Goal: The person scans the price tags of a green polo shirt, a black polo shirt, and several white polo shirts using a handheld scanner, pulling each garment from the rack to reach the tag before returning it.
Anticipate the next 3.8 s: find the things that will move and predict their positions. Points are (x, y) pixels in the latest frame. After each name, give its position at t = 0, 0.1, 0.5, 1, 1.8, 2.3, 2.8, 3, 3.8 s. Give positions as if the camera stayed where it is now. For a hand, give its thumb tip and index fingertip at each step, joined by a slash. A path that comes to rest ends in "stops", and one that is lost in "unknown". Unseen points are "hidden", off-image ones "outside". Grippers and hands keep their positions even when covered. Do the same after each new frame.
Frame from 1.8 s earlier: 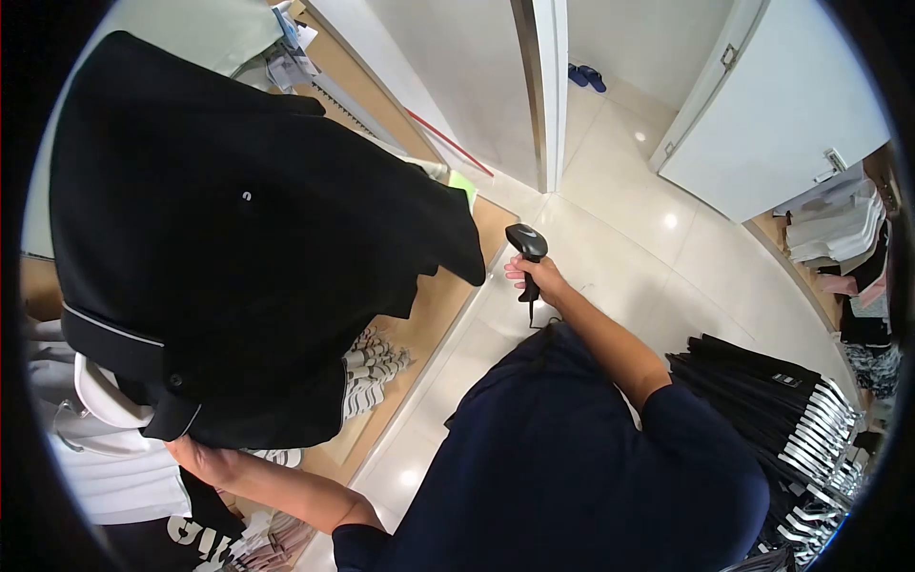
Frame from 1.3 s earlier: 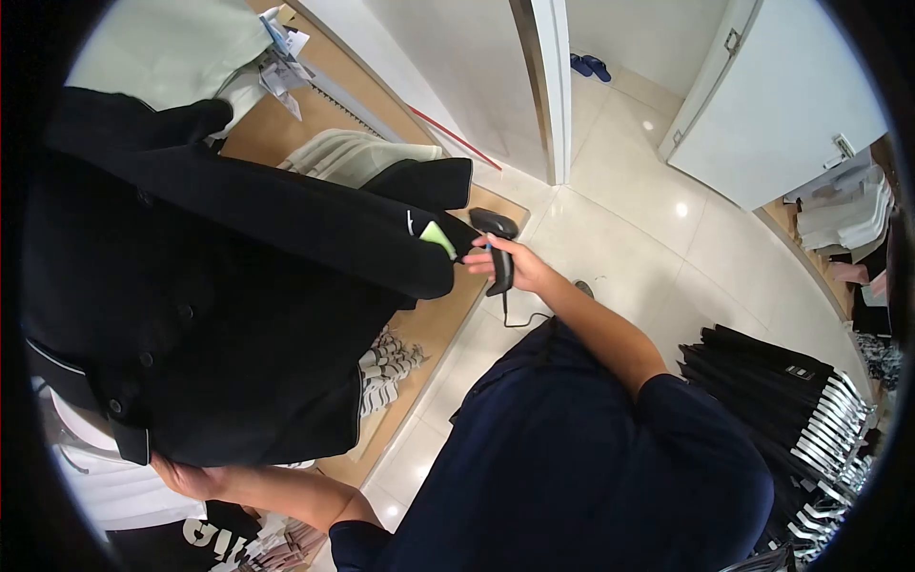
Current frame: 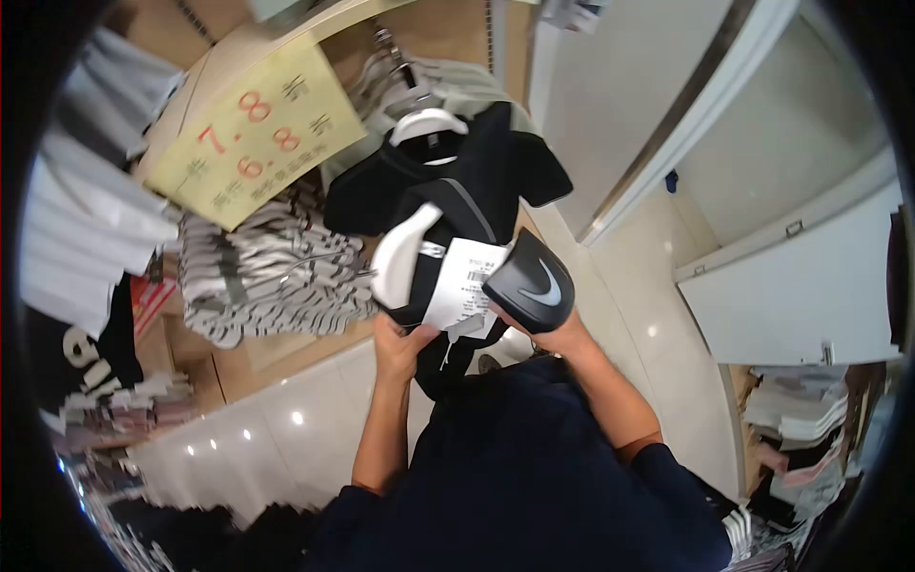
black handheld barcode scanner: (530, 286) (502, 275) (491, 305) (609, 244) (618, 172) (543, 87) (452, 90) (497, 65) (462, 91)
black polo shirt on hanger: (455, 257) (449, 249) (401, 226) (411, 307) (608, 213) (501, 149) (410, 142) (427, 129) (427, 129)
black polo shirt on hanger: (393, 179) (393, 179) (393, 179) (393, 179) (454, 105) (446, 94) (390, 133) (385, 126) (383, 135)
left hand: (437, 324)/(427, 290) (445, 318)/(429, 286) (409, 304)/(403, 296) (377, 341)/(357, 323) (514, 150)/(515, 131) (519, 176)/(526, 162) (504, 163)/(511, 159) (497, 162)/(504, 154) (483, 188)/(489, 177)
right hand: (494, 309)/(503, 269) (475, 310)/(486, 253) (475, 344)/(482, 331) (580, 262)/(583, 251) (618, 192)/(626, 173) (534, 109)/(541, 97) (444, 110)/(453, 110) (486, 86)/(492, 81) (462, 111)/(470, 91)

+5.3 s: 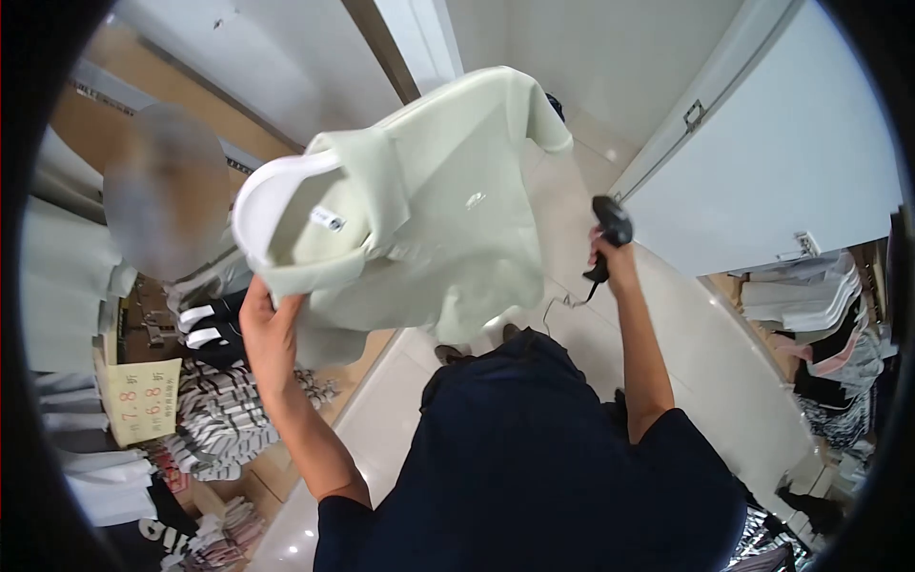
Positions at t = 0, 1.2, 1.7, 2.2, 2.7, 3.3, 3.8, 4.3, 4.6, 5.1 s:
black handheld barcode scanner: (610, 229) (456, 248) (442, 320) (399, 357) (401, 426) (316, 483) (351, 490) (351, 357) (363, 252) (335, 198)
black polo shirt on hanger: (222, 345) (222, 345) (222, 345) (222, 345) (222, 345) (222, 345) (222, 345) (222, 345) (222, 345) (195, 356)
pale green polo shirt on hanger: (429, 222) (263, 350) (234, 420) (267, 502) (293, 486) (299, 452) (306, 448) (332, 401) (337, 321) (331, 235)
left hand: (300, 284)/(290, 261) (217, 515)/(198, 502) (225, 571)/(208, 556) outside (293, 559)/(281, 550) (341, 511)/(332, 497) (337, 491)/(329, 480) (350, 434)/(340, 428) (310, 352)/(301, 342) (247, 305)/(245, 296)
right hand: (595, 243)/(595, 232) (447, 262)/(448, 262) (432, 318)/(430, 329) (396, 376)/(394, 370) (411, 453)/(409, 438) (333, 509)/(322, 486) (366, 509)/(356, 493) (358, 386)/(357, 364) (367, 291)/(374, 270) (339, 230)/(345, 202)

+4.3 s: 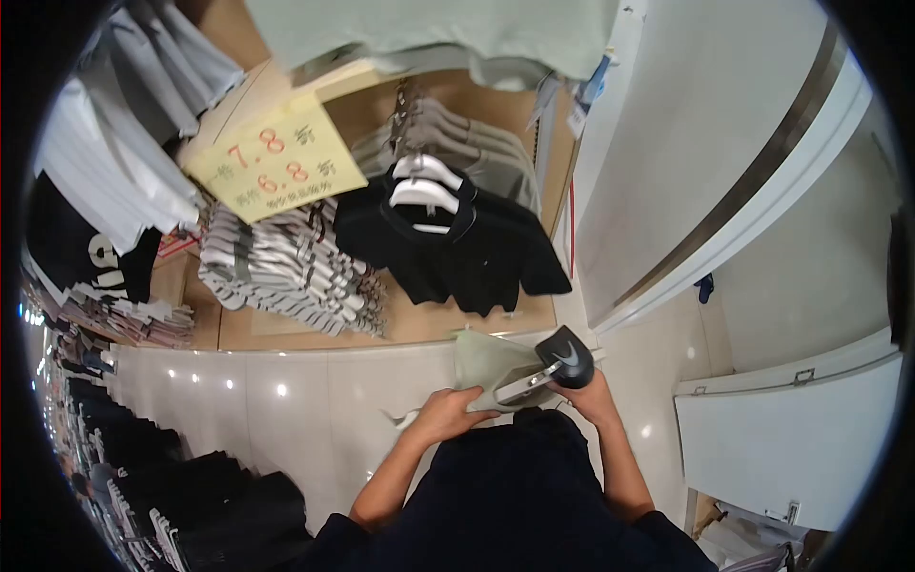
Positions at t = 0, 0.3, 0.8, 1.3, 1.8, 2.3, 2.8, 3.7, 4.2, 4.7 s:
black handheld barcode scanner: (566, 357) (642, 296) (656, 244) (502, 128) (495, 140) (484, 149) (523, 154) (574, 141) (551, 252) (532, 249)
black polo shirt on hanger: (465, 189) (465, 189) (458, 202) (437, 196) (428, 193) (429, 195) (450, 194) (456, 214) stops
black polo shirt on hanger: (450, 250) (450, 250) (428, 253) (397, 252) (390, 242) (392, 222) (431, 214) (446, 238) stops
pale green polo shirt on hanger: (493, 372) (584, 323) (626, 260) (468, 167) (472, 184) (475, 198) (475, 177) (458, 199) stops
left hand: (495, 414)/(479, 400) (562, 328)/(555, 312) (495, 224)/(498, 216) (488, 233)/(499, 225) (473, 235)/(485, 233) (473, 240)/(490, 237) (526, 213)/(524, 208) (468, 199)/(475, 193) (482, 200)/(487, 215) (468, 212)/(470, 212)
right hand: (551, 384)/(562, 366) (625, 324)/(634, 314) (641, 265)/(660, 254) (483, 150)/(502, 142) (476, 159)/(495, 162) (477, 171)/(494, 153) (527, 164)/(535, 150) (572, 159)/(575, 147) (561, 276)/(553, 263) (538, 272)/(539, 267)

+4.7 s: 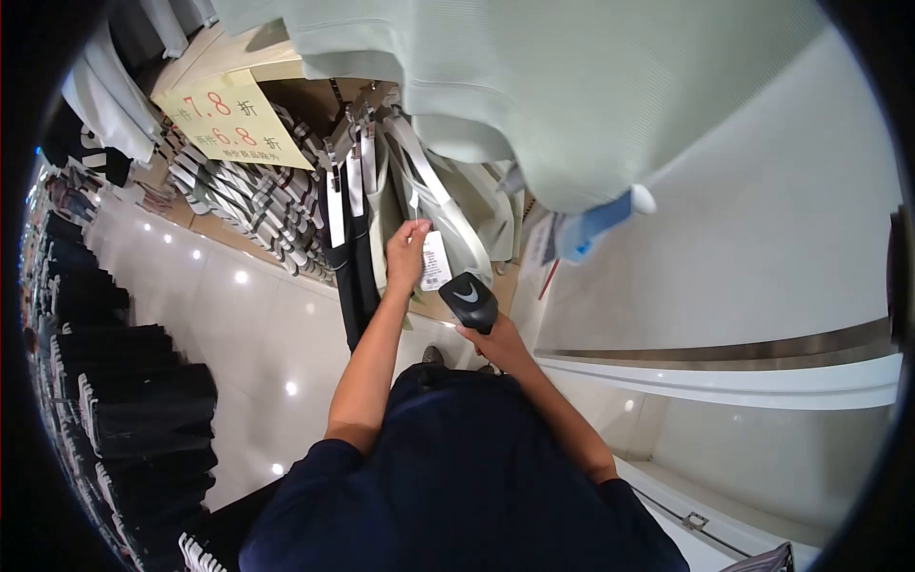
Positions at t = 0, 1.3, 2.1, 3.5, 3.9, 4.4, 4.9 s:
black handheld barcode scanner: (469, 302) (486, 217) hidden (489, 250) (485, 225) (515, 227) (542, 229)
left hand: (425, 226)/(430, 225) (438, 201)/(430, 185) (431, 166)/(423, 156) (432, 210)/(419, 193) (462, 193)/(456, 167) (441, 193)/(428, 176) (451, 173)/(437, 171)
right hand: (460, 331)/(469, 321) (483, 247)/(486, 236) (504, 264)/(504, 259) (485, 279)/(492, 262) (476, 243)/(472, 230) (533, 206)/(536, 191) (537, 257)/(538, 246)

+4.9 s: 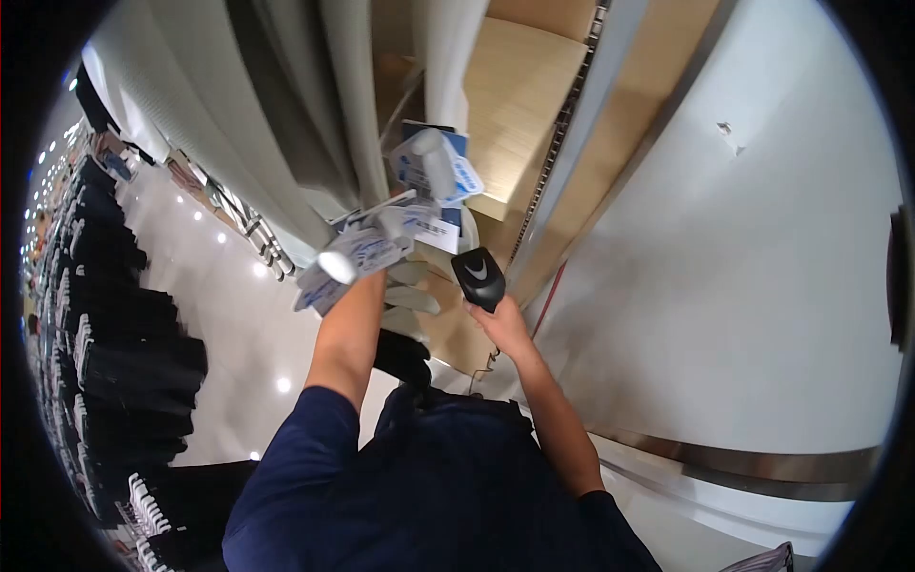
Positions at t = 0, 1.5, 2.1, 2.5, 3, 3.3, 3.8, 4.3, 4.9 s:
black handheld barcode scanner: (479, 279) (355, 385) (412, 457) (452, 503) (411, 450) (348, 445) (332, 433) (249, 307) (274, 316)
black polo shirt on hanger: (316, 272) (316, 272) (328, 281) (362, 276) (362, 276) (362, 276) hidden hidden hidden
black polo shirt on hanger: (308, 295) (308, 295) (331, 267) (373, 273) stops
pale green polo shirt on hanger: (317, 251) (317, 251) (395, 241) (452, 238) hidden hidden hidden hidden hidden
left hand: (414, 212)/(403, 209) (359, 260)/(371, 249) (370, 355)/(372, 340) (259, 495)/(258, 499) (254, 437)/(258, 440) (229, 419)/(231, 421) (220, 423)/(226, 423) (204, 404)/(210, 405) (183, 334)/(186, 336)
right hand: (467, 307)/(474, 296) (329, 397)/(338, 402) (392, 463)/(400, 470) (437, 505)/(444, 508) (399, 457)/(406, 460) (339, 449)/(350, 449) (325, 441)/(330, 445) (243, 321)/(254, 319) (263, 322)/(269, 326)

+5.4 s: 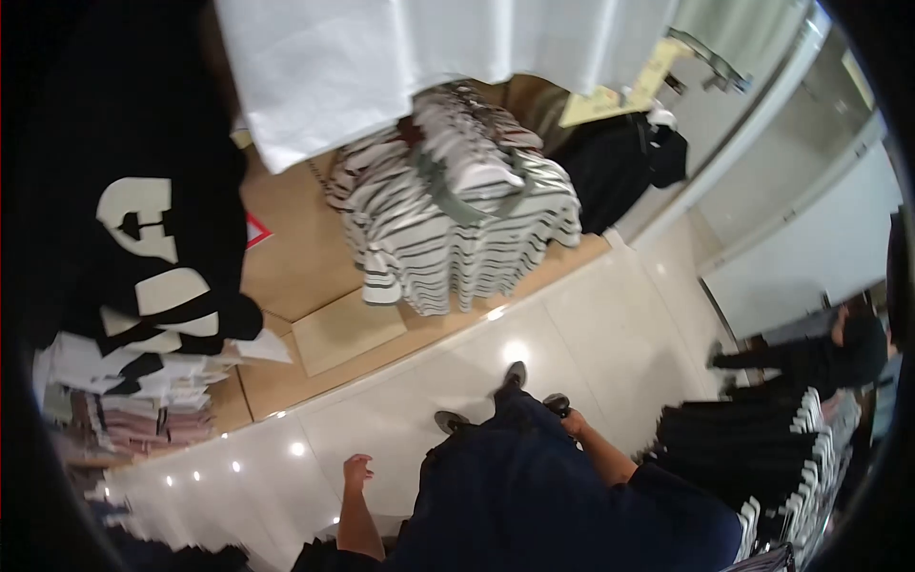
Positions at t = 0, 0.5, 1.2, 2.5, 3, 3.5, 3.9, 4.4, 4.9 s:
black handheld barcode scanner: (559, 408) (586, 417) (628, 419) (425, 336) (223, 250) (230, 287) (258, 311) (344, 202) (302, 267)
black T-shirt with large letters: (136, 200) (136, 200) (136, 200) (136, 200) (120, 184) (121, 258) (127, 239) (227, 136) (134, 46)
left hand: (365, 458)/(372, 459) (420, 437)/(427, 437) (482, 486)/(487, 484) (355, 477)/(361, 482) (195, 334)/(198, 338) (174, 430)/(167, 424) (205, 410)/(196, 401) (296, 346)/(282, 331) (208, 274)/(139, 265)
right hand: (556, 419)/(558, 416) (575, 427)/(581, 425) (620, 430)/(623, 430) (442, 352)/(445, 345) (226, 299)/(219, 278) (222, 317)/(212, 303) (267, 361)/(235, 325) (347, 235)/(341, 249) (303, 312)/(293, 297)

